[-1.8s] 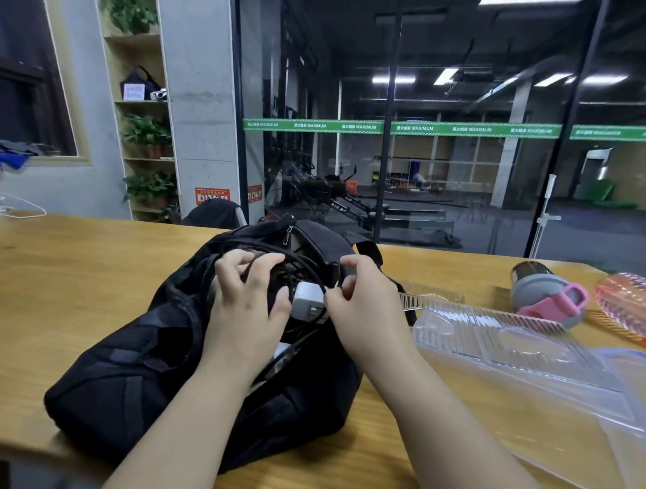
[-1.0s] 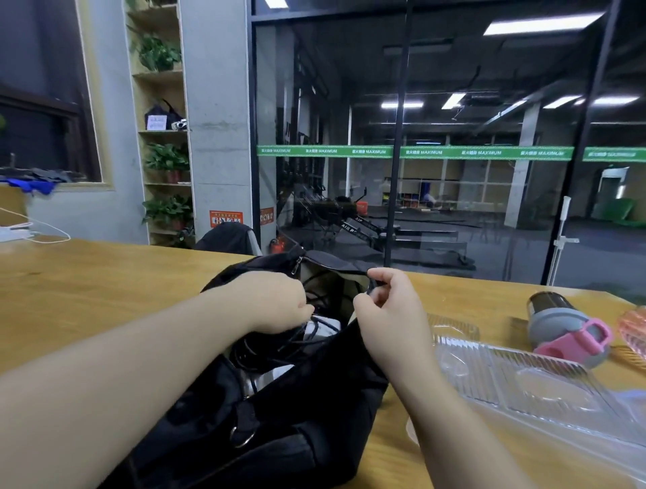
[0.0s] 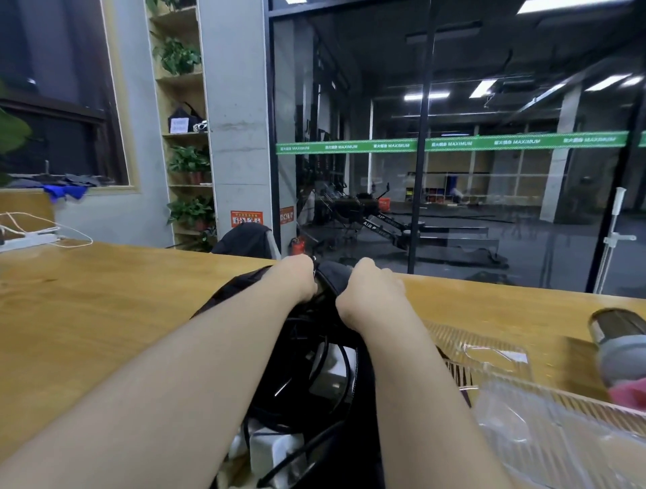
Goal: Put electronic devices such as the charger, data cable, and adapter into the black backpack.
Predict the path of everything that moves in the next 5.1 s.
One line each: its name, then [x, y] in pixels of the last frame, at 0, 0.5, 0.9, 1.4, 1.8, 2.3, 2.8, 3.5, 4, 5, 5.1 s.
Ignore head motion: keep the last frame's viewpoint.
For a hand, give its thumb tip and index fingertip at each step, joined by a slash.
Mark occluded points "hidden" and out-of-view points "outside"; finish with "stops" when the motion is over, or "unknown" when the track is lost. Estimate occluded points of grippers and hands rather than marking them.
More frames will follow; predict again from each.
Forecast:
black backpack: [298, 378] [285, 376] [281, 373] [271, 383] [271, 392] [240, 424] [239, 432] [243, 455] [234, 417] [176, 357] [160, 345]
left hand: [311, 282]/[302, 286] [300, 214]/[298, 228] [296, 240]/[298, 251] [289, 256]/[289, 263] [291, 306]/[298, 312] [288, 313]/[295, 321] [282, 322]/[289, 328] [243, 463]/[229, 483] [242, 381]/[213, 383] [253, 351]/[280, 322] [228, 339]/[261, 312]
right hand: [346, 299]/[357, 279] [354, 276]/[352, 265] [329, 239]/[338, 245] [300, 249]/[309, 257] [354, 249]/[352, 253] [327, 305]/[294, 287] [322, 256]/[309, 255] [344, 260]/[323, 260] [290, 407]/[335, 347] [283, 365]/[307, 327] [268, 362]/[287, 318]

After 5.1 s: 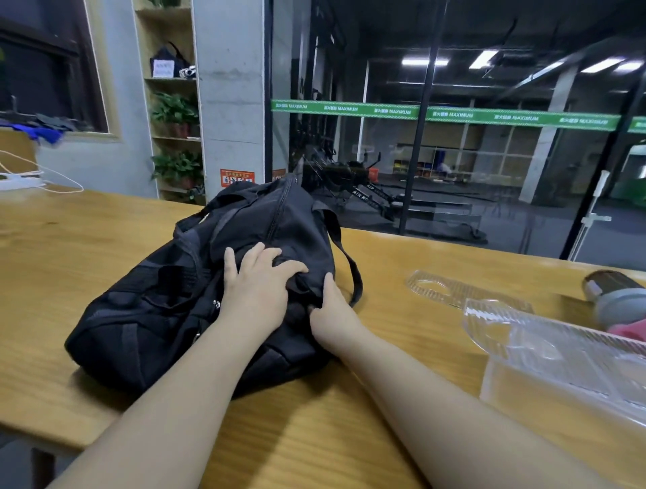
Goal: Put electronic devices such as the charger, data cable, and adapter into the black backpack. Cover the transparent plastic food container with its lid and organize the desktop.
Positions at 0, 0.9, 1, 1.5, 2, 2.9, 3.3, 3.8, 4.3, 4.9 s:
black backpack: [212, 282] [145, 253] [150, 252] [309, 234] stops
clear ribbed plastic insert: [464, 293] [464, 293] [464, 293] [464, 293] [464, 293] [470, 303] [471, 304] [463, 302] [470, 303] [465, 307]
left hand: [274, 281]/[305, 257] [222, 255]/[230, 225] [229, 260]/[241, 228] [310, 282]/[325, 251] [415, 271]/[429, 255] [451, 308]/[452, 280] [450, 308]/[457, 290] [443, 310]/[450, 301] [508, 326]/[505, 315] [492, 325]/[494, 321]
right hand: [312, 303]/[326, 266] [258, 283]/[263, 241] [266, 289]/[270, 247] [352, 288]/[360, 253] [523, 236]/[513, 214] [616, 278]/[592, 263] [607, 272]/[589, 264] [616, 268]/[596, 261] [609, 273]/[591, 268] [609, 278]/[591, 273]

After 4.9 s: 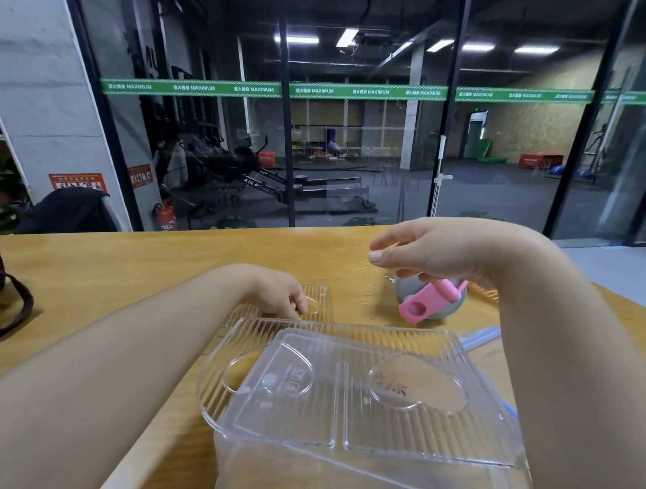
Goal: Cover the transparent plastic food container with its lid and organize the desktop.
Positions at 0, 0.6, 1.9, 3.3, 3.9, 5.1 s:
clear ribbed plastic insert: [283, 305] [265, 301] [226, 298] [340, 377] [311, 324] [77, 318]
clear ribbed plastic insert: [343, 385] [343, 385] [343, 385] [345, 382] [318, 325] [82, 323]
left hand: [301, 323]/[305, 317] [292, 321]/[289, 310] [332, 384]/[372, 290] [256, 321]/[257, 325] [225, 274]/[213, 247] [39, 332]/[5, 337]
right hand: [362, 258]/[362, 250] [359, 254]/[357, 247] [357, 250]/[350, 268] [419, 314]/[451, 337] [409, 280]/[413, 288] [390, 288]/[381, 284]

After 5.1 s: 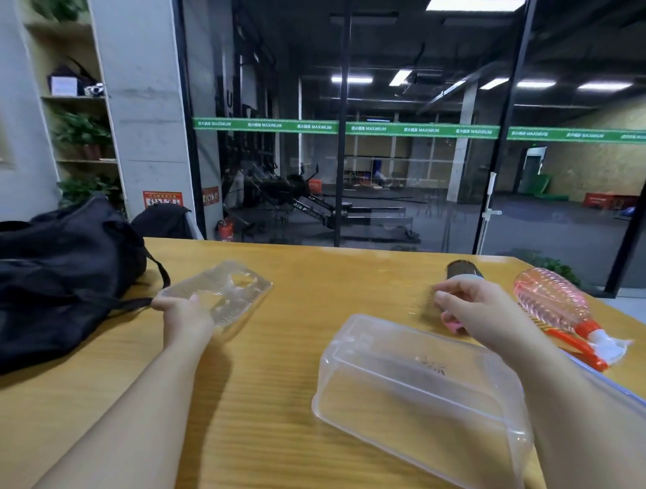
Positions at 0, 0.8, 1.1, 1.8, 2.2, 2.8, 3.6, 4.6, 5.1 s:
clear ribbed plastic insert: [217, 292] [227, 306] [221, 306] [166, 311] [186, 316] stops
clear ribbed plastic insert: [217, 296] [227, 308] [221, 309] [166, 314] [186, 319] stops
transparent plastic food container: [424, 393] [424, 393] [424, 393] [424, 393] [424, 393] [424, 393] [439, 321] [382, 289] [408, 307]
left hand: [191, 299]/[168, 301] [226, 302]/[202, 299] [228, 316]/[212, 313] [198, 307]/[189, 302] [302, 277]/[313, 294] [383, 353]/[358, 282] [331, 315]/[360, 257] [312, 319]/[316, 271] [352, 328]/[359, 294]
right hand: [436, 292]/[430, 289] [434, 293]/[427, 289] [432, 294]/[425, 290] [434, 296]/[426, 290] [443, 290]/[441, 311] [496, 394]/[499, 316] [531, 335]/[498, 305] [494, 349]/[492, 339] [613, 443]/[615, 421]

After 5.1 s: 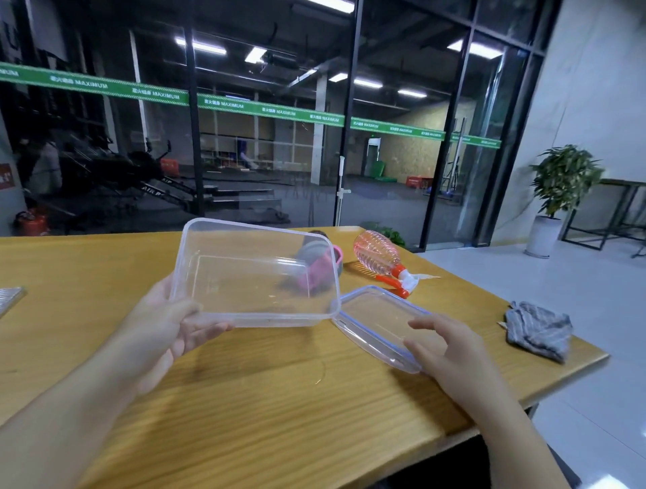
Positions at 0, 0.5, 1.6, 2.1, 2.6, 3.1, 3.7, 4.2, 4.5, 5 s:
transparent plastic food container: [257, 274] [259, 279] [252, 271] [249, 268] [242, 263] [226, 260] [158, 268] [119, 304] [104, 294] [80, 342]
clear lid with blue rim: [389, 325] [397, 329] [393, 323] [390, 322] [382, 305] [380, 281] [362, 242] [185, 175] [109, 211] [88, 276]
left hand: [204, 305]/[209, 270] [209, 300]/[195, 269] [197, 292]/[184, 263] [195, 291]/[182, 262] [186, 285]/[177, 261] [171, 285]/[154, 263] [76, 294]/[62, 285] [14, 314]/[8, 313] outside outside
right hand: [404, 342]/[404, 326] [417, 384]/[429, 320] [429, 370]/[441, 310] [425, 374]/[427, 314] [418, 330]/[424, 307] [414, 288]/[427, 272] [392, 241]/[406, 220] [209, 156]/[228, 140] [178, 218]/[189, 207] [185, 281]/[193, 277]

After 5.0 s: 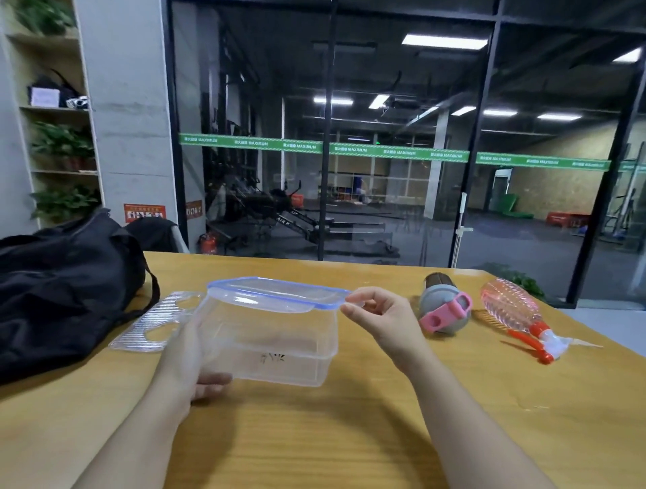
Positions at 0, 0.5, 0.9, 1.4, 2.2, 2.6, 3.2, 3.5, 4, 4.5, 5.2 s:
transparent plastic food container: [268, 340] [274, 359] stops
clear lid with blue rim: [279, 293] [282, 315] [267, 320] [274, 315] [268, 323] [270, 320] [274, 324] stops
left hand: [207, 303]/[217, 326] [191, 316]/[201, 340] [221, 320]/[200, 298] [195, 308]/[208, 323] [184, 327]/[178, 332] [204, 322]/[226, 318] [249, 329]/[248, 317] [247, 364]/[252, 327] [223, 363]/[240, 336] [222, 360]/[237, 338] [237, 363]/[241, 331]
right hand: [340, 308]/[344, 305] [344, 329]/[343, 319] [334, 335]/[325, 328] [334, 309]/[335, 306] [330, 313]/[322, 299] [331, 314]/[326, 297] [317, 317]/[309, 304] [307, 353]/[305, 312] [309, 364]/[307, 311] [313, 363]/[307, 314] [313, 356]/[307, 317]

